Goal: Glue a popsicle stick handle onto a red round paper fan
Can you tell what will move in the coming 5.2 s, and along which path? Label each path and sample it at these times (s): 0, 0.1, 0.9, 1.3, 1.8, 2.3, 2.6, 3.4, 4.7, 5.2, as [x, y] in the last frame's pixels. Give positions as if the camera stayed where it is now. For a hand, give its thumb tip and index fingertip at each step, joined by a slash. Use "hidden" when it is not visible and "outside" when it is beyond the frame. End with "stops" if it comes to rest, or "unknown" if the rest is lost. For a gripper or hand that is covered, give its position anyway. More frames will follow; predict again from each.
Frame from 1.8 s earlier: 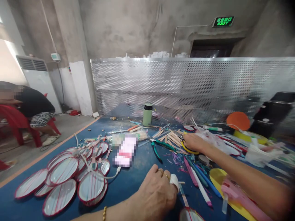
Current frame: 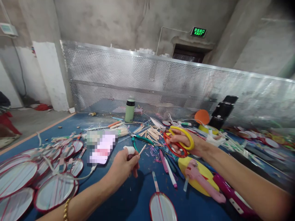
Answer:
yellow and red scissors: [174, 138] [176, 144] [162, 135] [158, 133] stops
green-handled cutting pliers: [137, 140] [137, 140] [137, 140] [137, 140] [138, 140] [153, 140] [150, 145] [141, 152] [141, 152] [144, 154]
small wooden stick: [142, 150] [141, 149] [139, 158] [138, 161] [138, 161] [133, 144] [133, 138] [131, 139] [132, 141] [131, 143]
left hand: [140, 155]/[139, 161] [139, 153]/[139, 159] [132, 157]/[131, 162] [133, 159]/[132, 163] [129, 162]/[132, 164] [126, 148]/[127, 152] [126, 143]/[126, 147] [126, 143]/[127, 149] [125, 146]/[127, 151] [125, 147]/[126, 153]
right hand: [169, 141]/[168, 141] [172, 149]/[170, 149] unknown

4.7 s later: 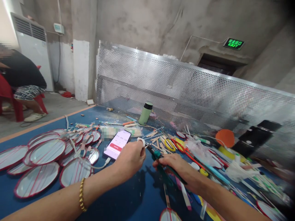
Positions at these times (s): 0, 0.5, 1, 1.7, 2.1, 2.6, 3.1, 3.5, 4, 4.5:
green-handled cutting pliers: [158, 160] [162, 162] [172, 164] [179, 166] [175, 167] [176, 167] [171, 163] [180, 176] [174, 177] [172, 177]
small wooden stick: [147, 145] [147, 147] [148, 150] [150, 150] [151, 151] [150, 152] [151, 152] [150, 155] [148, 159] [147, 159]
left hand: [141, 148]/[141, 154] [140, 150]/[141, 157] [143, 152]/[141, 159] [147, 155]/[142, 164] [148, 155]/[142, 164] [146, 155]/[141, 162] [146, 155]/[144, 163] [162, 178]/[169, 160] [175, 202]/[164, 159] [176, 206]/[164, 161]
right hand: [159, 161]/[154, 168] [158, 163]/[154, 170] [160, 169]/[156, 175] [161, 173]/[168, 180] [163, 183]/[159, 169] [165, 183]/[168, 182] [166, 179]/[161, 175] [167, 177]/[164, 178] [162, 175]/[164, 179] [160, 175]/[160, 181]

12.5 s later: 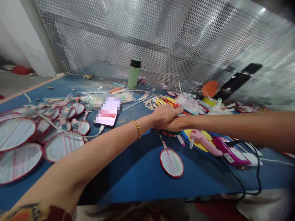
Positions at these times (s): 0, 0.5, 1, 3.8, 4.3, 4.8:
green-handled cutting pliers: [169, 131] [165, 121] [165, 105] hidden [173, 101] [173, 101]
small wooden stick: hidden hidden hidden [150, 107] [149, 107] [156, 103]
right hand: [153, 123]/[152, 122] [151, 119]/[160, 130] [160, 112]/[165, 109] [152, 106]/[150, 108] [153, 110]/[152, 110] [156, 106]/[155, 107]

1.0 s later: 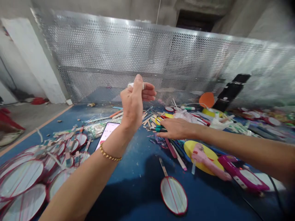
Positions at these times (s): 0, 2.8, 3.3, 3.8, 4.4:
green-handled cutting pliers: [160, 128] hidden [166, 124] stops
small wooden stick: hidden [148, 128] [147, 128] [151, 125] [154, 134]
left hand: [139, 72]/[154, 88] outside/[114, 37] [116, 34]/[140, 64] [149, 126]/[149, 131] [153, 137]/[152, 143]
right hand: [156, 134]/[162, 130] [150, 127]/[148, 129] [152, 130]/[151, 131] [152, 129]/[152, 129] [159, 137]/[157, 138]

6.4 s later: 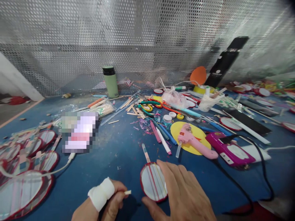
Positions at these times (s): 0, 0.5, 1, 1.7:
small wooden stick: hidden hidden [133, 195] [128, 180]
red round paper fan with stick handle: [154, 182] [153, 183] [152, 185] [135, 183]

